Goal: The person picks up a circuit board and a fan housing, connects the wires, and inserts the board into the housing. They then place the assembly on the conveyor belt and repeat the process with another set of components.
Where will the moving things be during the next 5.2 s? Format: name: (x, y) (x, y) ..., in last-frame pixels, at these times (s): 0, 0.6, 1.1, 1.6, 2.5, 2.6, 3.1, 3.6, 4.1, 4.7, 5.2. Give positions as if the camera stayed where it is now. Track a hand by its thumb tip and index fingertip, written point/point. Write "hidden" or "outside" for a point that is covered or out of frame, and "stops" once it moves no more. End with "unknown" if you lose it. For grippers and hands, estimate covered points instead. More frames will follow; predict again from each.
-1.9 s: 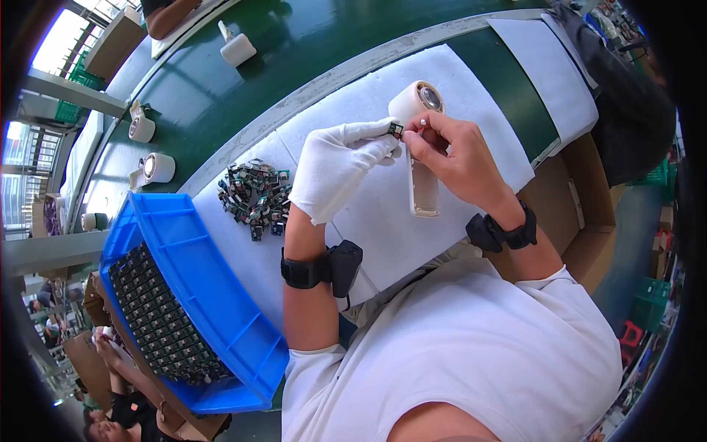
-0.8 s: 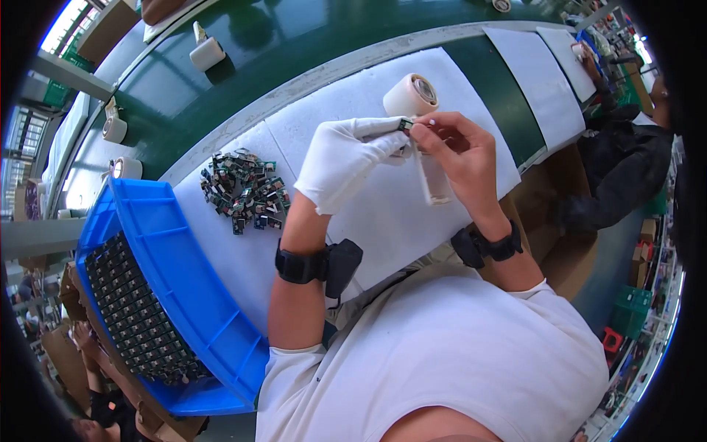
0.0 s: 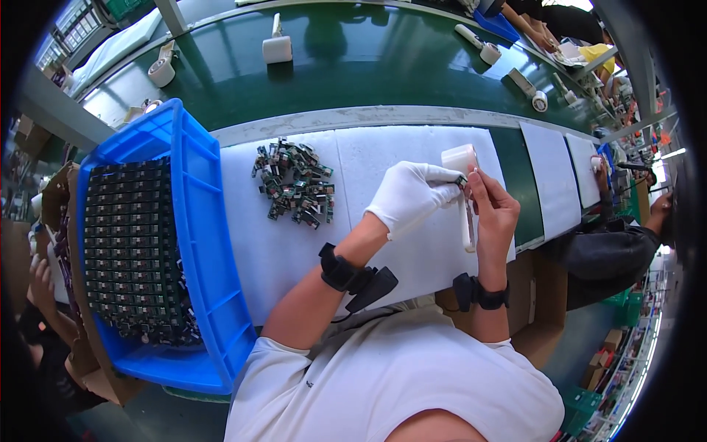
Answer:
white handheld fan housing: (463, 177) (489, 174) (498, 170) (512, 163) (364, 68) (315, 48) stops
white handheld fan housing: (482, 46) (482, 46) (482, 46) (482, 46) (482, 46) (482, 46) (444, 37) (433, 39) (511, 157) (498, 149) (391, 43)
small green circuit board: hidden hidden hidden hidden hidden hidden hidden hidden (387, 104) (402, 133) (382, 136)
left hand: (454, 190)/(456, 179) (446, 182)/(447, 169) (446, 193)/(457, 176) (440, 187)/(452, 170) (333, 160)/(334, 159) (336, 158)/(339, 158) (340, 142)/(346, 134) (364, 121)/(368, 112) (387, 112)/(388, 94) (399, 139)/(405, 123) (384, 141)/(389, 124)
right hand: (472, 180)/(470, 167) (462, 185)/(463, 179) (459, 192)/(458, 192) (449, 182)/(449, 181) (430, 80)/(434, 66) (413, 72)/(414, 59) (449, 44)/(461, 34) (441, 48)/(453, 36) (527, 150)/(526, 124) (495, 114)/(486, 126) (402, 55)/(417, 41)

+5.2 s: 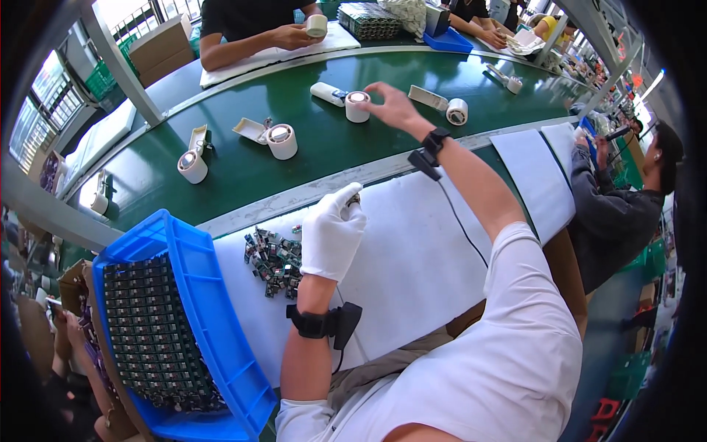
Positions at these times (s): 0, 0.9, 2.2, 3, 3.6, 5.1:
white handheld fan housing: (346, 102) (243, 156) stops
white handheld fan housing: (443, 105) (456, 255) (454, 252) (453, 256) (456, 247) (447, 258)
small green circuit board: (352, 201) (403, 237) (414, 291) (416, 287) (417, 284) (420, 248)
left hand: (355, 206)/(356, 188) (396, 240)/(407, 227) (412, 303)/(423, 297) (416, 298)/(427, 290) (416, 295)/(425, 290) (427, 257)/(426, 243)
right hand: (361, 107)/(373, 88) (464, 248)/(462, 219) (440, 273)/(434, 260) (438, 268)/(435, 263) (452, 246)/(452, 238) (436, 263)/(439, 256)

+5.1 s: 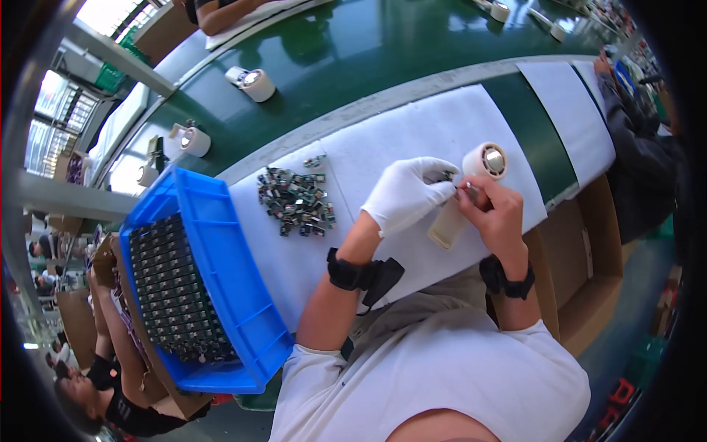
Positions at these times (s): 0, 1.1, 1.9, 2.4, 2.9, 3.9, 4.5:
white handheld fan housing: (471, 186) (479, 181) (484, 180) (487, 181) (488, 174) (475, 186) (487, 188)
small green circuit board: (444, 177) (436, 171) (447, 179) (450, 183) (459, 182) (465, 188) (457, 199)
left hand: (451, 187)/(451, 172) (444, 181)/(446, 163) (442, 191)/(443, 176) (441, 192)/(445, 177) (448, 193)/(454, 173) (456, 195)/(460, 184) (448, 207)/(453, 195)
right hand: (461, 193)/(464, 185) (456, 183)/(461, 178) (461, 191)/(461, 186) (463, 195)/(463, 190) (469, 190)/(470, 186) (469, 196)/(471, 195) (462, 207)/(467, 200)

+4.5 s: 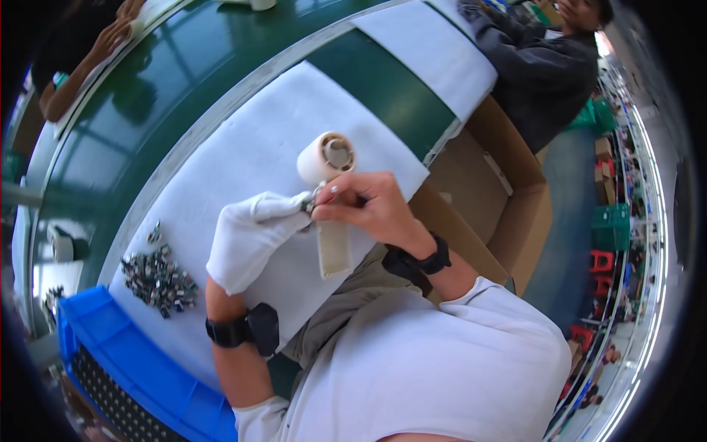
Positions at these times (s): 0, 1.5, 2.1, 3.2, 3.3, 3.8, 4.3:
white handheld fan housing: (329, 188) (294, 181) (276, 190) (57, 225) stops
white handheld fan housing: outside outside outside outside (174, 32) (153, 56) (307, 186)
small green circuit board: (309, 204) (299, 175) hidden hidden hidden hidden hidden
small green circuit board: hidden hidden hidden hidden hidden (180, 165) (245, 168)
left hand: (301, 219)/(303, 202) (290, 190)/(290, 171) (306, 191)/(304, 168) (159, 227)/(157, 226) (168, 215)/(164, 210) (184, 182)/(176, 157) (250, 176)/(234, 149)
right hand: (320, 210)/(323, 200) (318, 174)/(318, 167) (318, 165)/(323, 163) (187, 64)/(191, 40) (205, 38)/(210, 7) (218, 53)/(209, 29) (345, 169)/(311, 159)

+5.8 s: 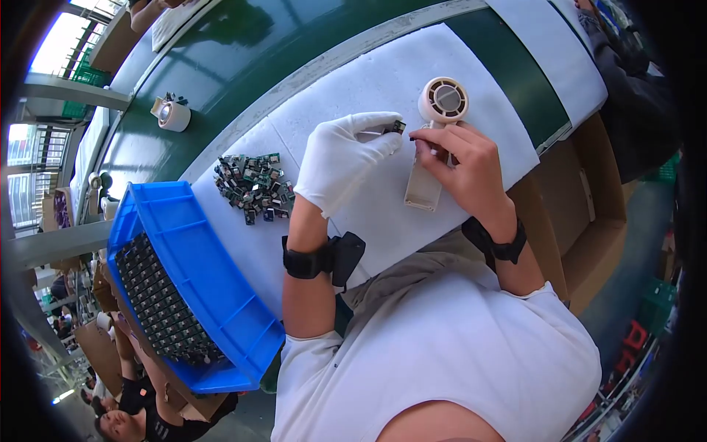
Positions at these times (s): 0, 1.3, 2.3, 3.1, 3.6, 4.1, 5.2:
white handheld fan housing: (435, 129) (447, 139) (428, 129) (432, 131) (435, 129) (436, 128) (439, 135)
small green circuit board: (398, 127) (419, 135) (409, 122) (412, 125) (421, 131) (422, 131) (414, 149)
left hand: (392, 138)/(393, 120) (405, 144)/(409, 126) (400, 133)/(401, 119) (405, 135)/(407, 122) (412, 140)/(415, 124) (412, 142)/(415, 122) (408, 166)/(405, 144)
right hand: (422, 147)/(419, 135) (431, 149)/(429, 139) (427, 140)/(427, 126) (427, 156)/(430, 143) (435, 139)/(442, 127) (436, 137)/(447, 129) (423, 159)/(446, 155)

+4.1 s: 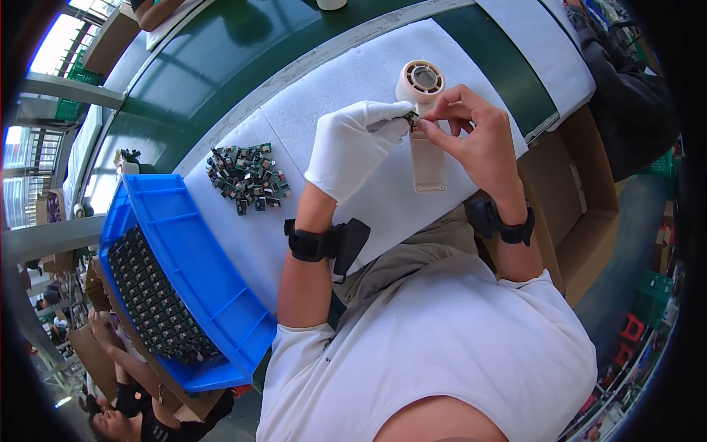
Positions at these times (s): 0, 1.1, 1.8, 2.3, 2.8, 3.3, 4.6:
white handheld fan housing: (424, 112) (427, 118) (413, 122) (419, 83) (308, 5) (268, 9) (268, 9)
white handheld fan housing: (331, 3) (331, 3) (331, 3) (331, 3) (331, 3) (216, 23) (418, 147)
small green circuit board: (411, 117) (403, 134) (408, 109) (410, 94) hidden hidden hidden
small green circuit board: hidden hidden hidden hidden (274, 200) (271, 200) (356, 189)
left hand: (401, 129)/(404, 110) (398, 151)/(395, 129) (398, 166)/(387, 136) (281, 207)/(257, 200) (287, 205)/(268, 196) (281, 206)/(259, 195) (343, 202)/(349, 181)
right hand: (425, 123)/(436, 115) (413, 143)/(435, 139) (403, 151)/(415, 130) (402, 64)/(380, 31) outside outside (410, 176)/(401, 168)

